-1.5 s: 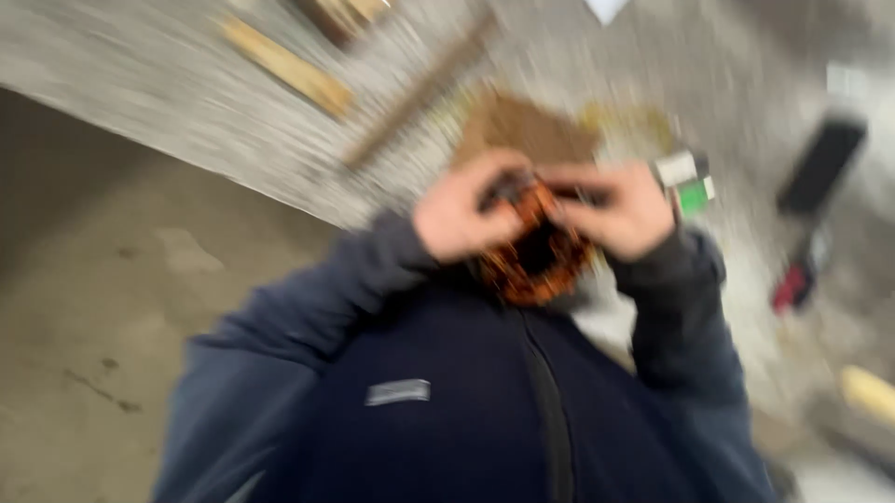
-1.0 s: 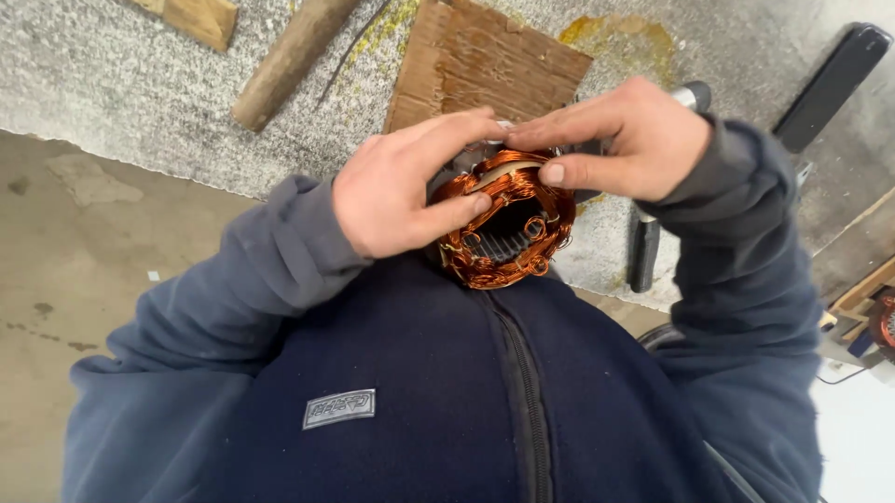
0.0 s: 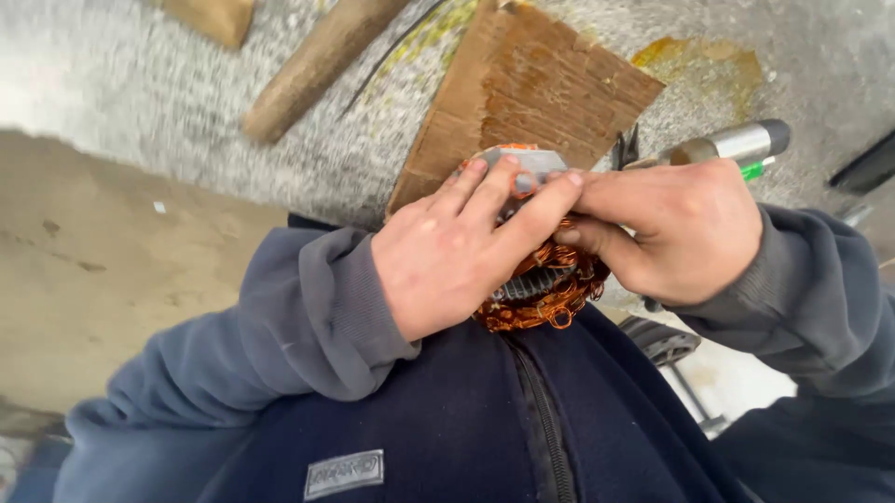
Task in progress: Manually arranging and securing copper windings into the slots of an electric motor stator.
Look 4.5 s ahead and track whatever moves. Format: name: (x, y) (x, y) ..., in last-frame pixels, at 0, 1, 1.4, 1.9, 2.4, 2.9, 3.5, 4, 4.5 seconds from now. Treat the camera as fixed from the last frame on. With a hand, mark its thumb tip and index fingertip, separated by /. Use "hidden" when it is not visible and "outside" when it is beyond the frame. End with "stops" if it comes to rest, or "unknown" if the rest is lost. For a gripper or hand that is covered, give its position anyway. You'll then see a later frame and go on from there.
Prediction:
motor stator with copper windings: (531, 240) (549, 225) (549, 261) (570, 258) (563, 224) (526, 222) (528, 268) (517, 268) (520, 264)
left hand: (512, 246)/(565, 173) (544, 231)/(562, 139) (531, 238)/(538, 160) (503, 260)/(497, 176) (484, 245)/(458, 163) (510, 176)/(528, 52) (505, 267)/(529, 187) (495, 245)/(520, 196) (484, 241)/(517, 202)
right hand: (570, 235)/(562, 202) (581, 217)/(567, 174) (568, 209)/(562, 166) (698, 243)/(643, 165) (718, 235)/(651, 119) (730, 323)/(644, 203) (638, 249)/(634, 205) (562, 254)/(571, 219) (558, 250)/(568, 192)

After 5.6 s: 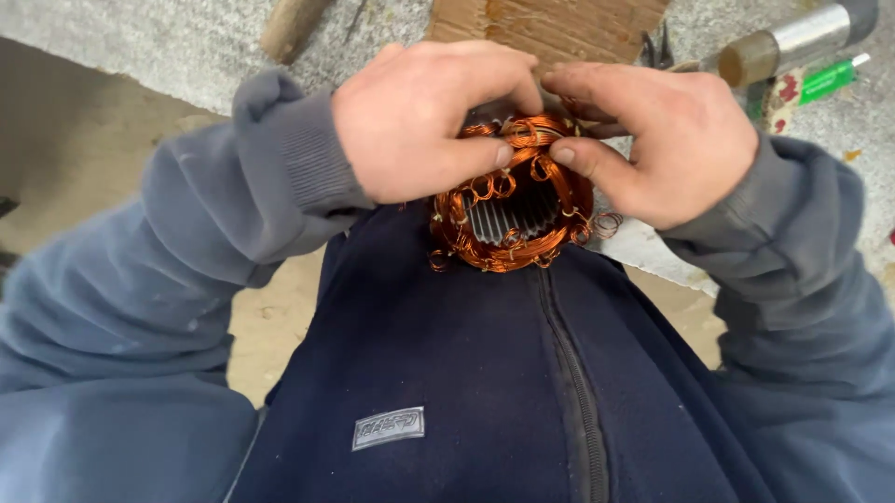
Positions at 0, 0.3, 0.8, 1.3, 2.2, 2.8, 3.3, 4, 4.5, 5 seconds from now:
motor stator with copper windings: (512, 184) (508, 187) (516, 181) (515, 187) (513, 230) (434, 247) (431, 213) (421, 202) (426, 214) (421, 212)
left hand: (502, 154)/(525, 100) (509, 151)/(520, 111) (473, 164)/(522, 120) (500, 145)/(532, 105) (438, 292)/(413, 194) (400, 268)/(420, 176) (406, 264)/(405, 169) (395, 239)/(398, 148) (393, 230)/(402, 142) (407, 228)/(405, 137)
right hand: (561, 144)/(558, 82) (559, 157)/(557, 119) (550, 142)/(548, 103) (555, 141)/(550, 94) (704, 210)/(621, 119) (555, 234)/(560, 196) (496, 217)/(496, 188) (466, 198)/(461, 168) (463, 206)/(473, 176) (436, 216)/(462, 177)

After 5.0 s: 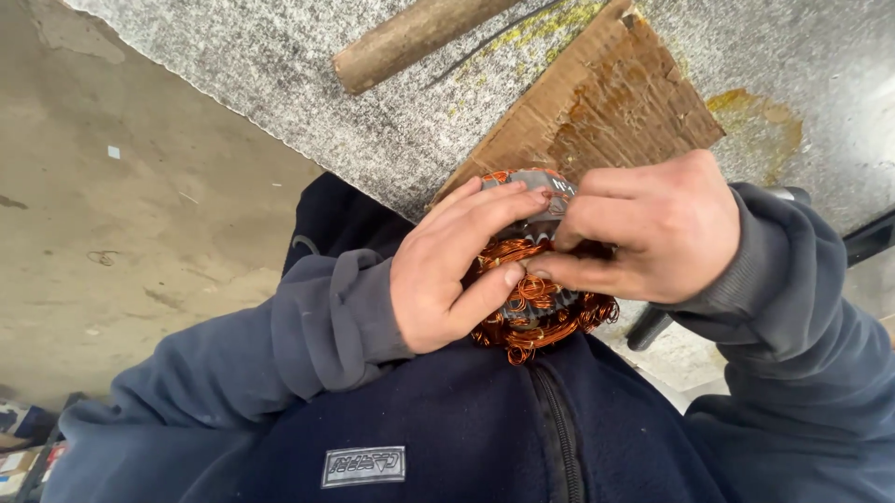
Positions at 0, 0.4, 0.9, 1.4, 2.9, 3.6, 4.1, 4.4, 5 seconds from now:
motor stator with copper windings: (533, 261) (541, 267) (543, 268) (559, 277) (568, 269) (560, 275) (562, 269) (561, 266) (544, 280)
left hand: (514, 271)/(536, 195) (512, 266)/(538, 195) (512, 263)/(545, 193) (518, 280)/(571, 211) (555, 259)/(594, 193) (556, 256)/(562, 224) (564, 259)/(564, 214) (563, 252)/(557, 221) (539, 248)/(539, 204)
right hand: (543, 266)/(580, 241) (565, 278)/(571, 238) (573, 280)/(570, 221) (572, 267)/(575, 201) (575, 250)/(580, 193) (591, 258)/(588, 195) (589, 260)/(586, 208) (592, 247)/(589, 208) (587, 255)/(587, 207)

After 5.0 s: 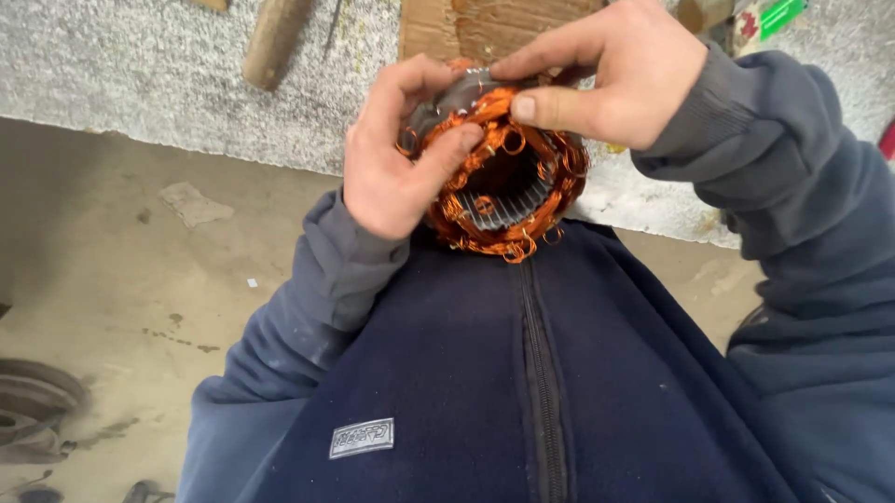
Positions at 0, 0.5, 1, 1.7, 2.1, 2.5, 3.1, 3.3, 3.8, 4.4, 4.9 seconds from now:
motor stator with copper windings: (498, 163) (490, 158) (480, 150) (492, 149) (494, 135) (504, 130) (480, 130) (487, 127) (486, 118) (494, 130) (483, 140)
left hand: (472, 132)/(443, 87) (454, 124)/(435, 70) (413, 174)/(371, 101) (423, 170)/(385, 95) (435, 183)/(386, 100) (443, 184)/(388, 94) (411, 148)/(384, 83) (416, 148)/(390, 81) (412, 145)/(394, 82) (434, 179)/(408, 74) (461, 93)/outside
right hand: (523, 116)/(506, 71) (567, 88)/(548, 49) (559, 183)/(585, 68) (582, 174)/(591, 64) (582, 140)/(588, 25) (607, 128)/(616, 13) (555, 99)/(533, 19) (560, 104)/(555, 17) (561, 97)/(545, 10) (586, 106)/(568, 10) (499, 78)/(473, 37)

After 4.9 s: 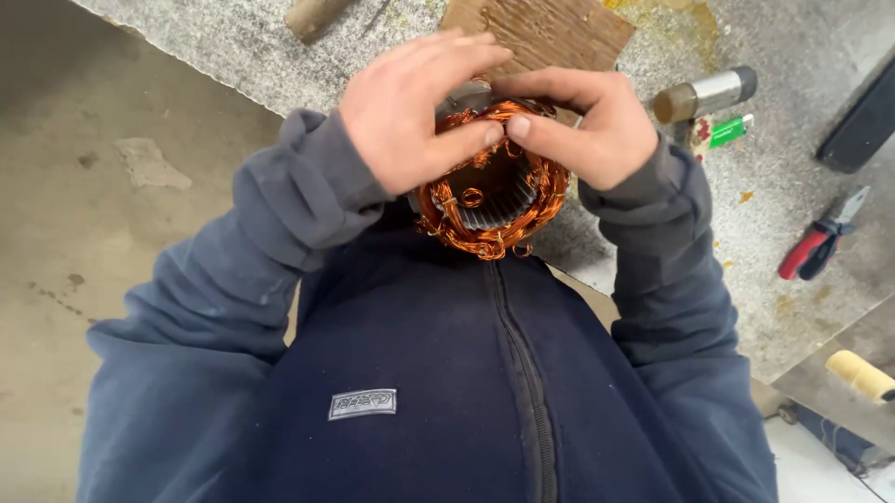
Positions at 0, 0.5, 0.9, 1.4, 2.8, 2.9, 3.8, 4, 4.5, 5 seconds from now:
motor stator with copper windings: (489, 172) (485, 159) (502, 153) (540, 145) (509, 135) (508, 138) (515, 139) stops
left hand: (487, 128)/(497, 33) (488, 114)/(502, 31) (494, 100)/(513, 4) (445, 207)/(474, 205) (449, 196)/(474, 189) (447, 189)/(473, 184) (456, 207)/(463, 192) (451, 204)/(465, 190) (458, 213)/(469, 195) (470, 213)/(479, 195)
right hand: (523, 127)/(509, 81) (512, 104)/(500, 57) (533, 82)/(521, 31) (578, 232)/(592, 222) (474, 218)/(488, 212) (473, 210)/(486, 198) (479, 212)/(490, 211) (477, 214)/(486, 209) (479, 222)/(482, 226) (477, 217)/(481, 221)

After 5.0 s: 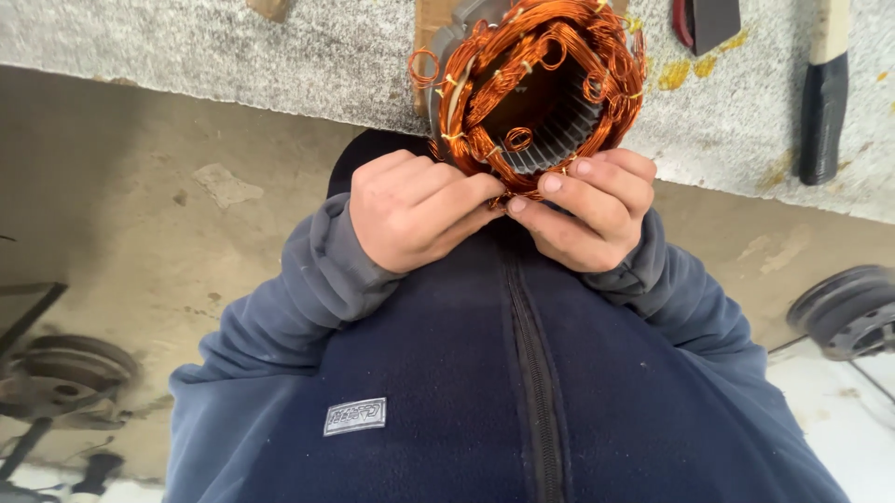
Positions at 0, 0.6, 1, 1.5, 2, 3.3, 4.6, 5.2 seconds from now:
motor stator with copper windings: (536, 95) (522, 98) (531, 92) (538, 103) (533, 97) (499, 177) (497, 184) (507, 206)
left hand: (495, 205)/(497, 185) (477, 203)/(492, 190) (491, 203)/(492, 190) (475, 206)/(473, 192) (476, 199)/(456, 178) (409, 152)/(413, 133) (432, 89)/(440, 53) (437, 108)/(446, 52)
right hand: (510, 202)/(512, 209) (501, 200)/(513, 206) (506, 199)/(523, 204) (531, 213)/(554, 208) (516, 201)/(528, 202) (559, 252)/(559, 196) (624, 168)/(616, 140) (564, 140)/(580, 132)

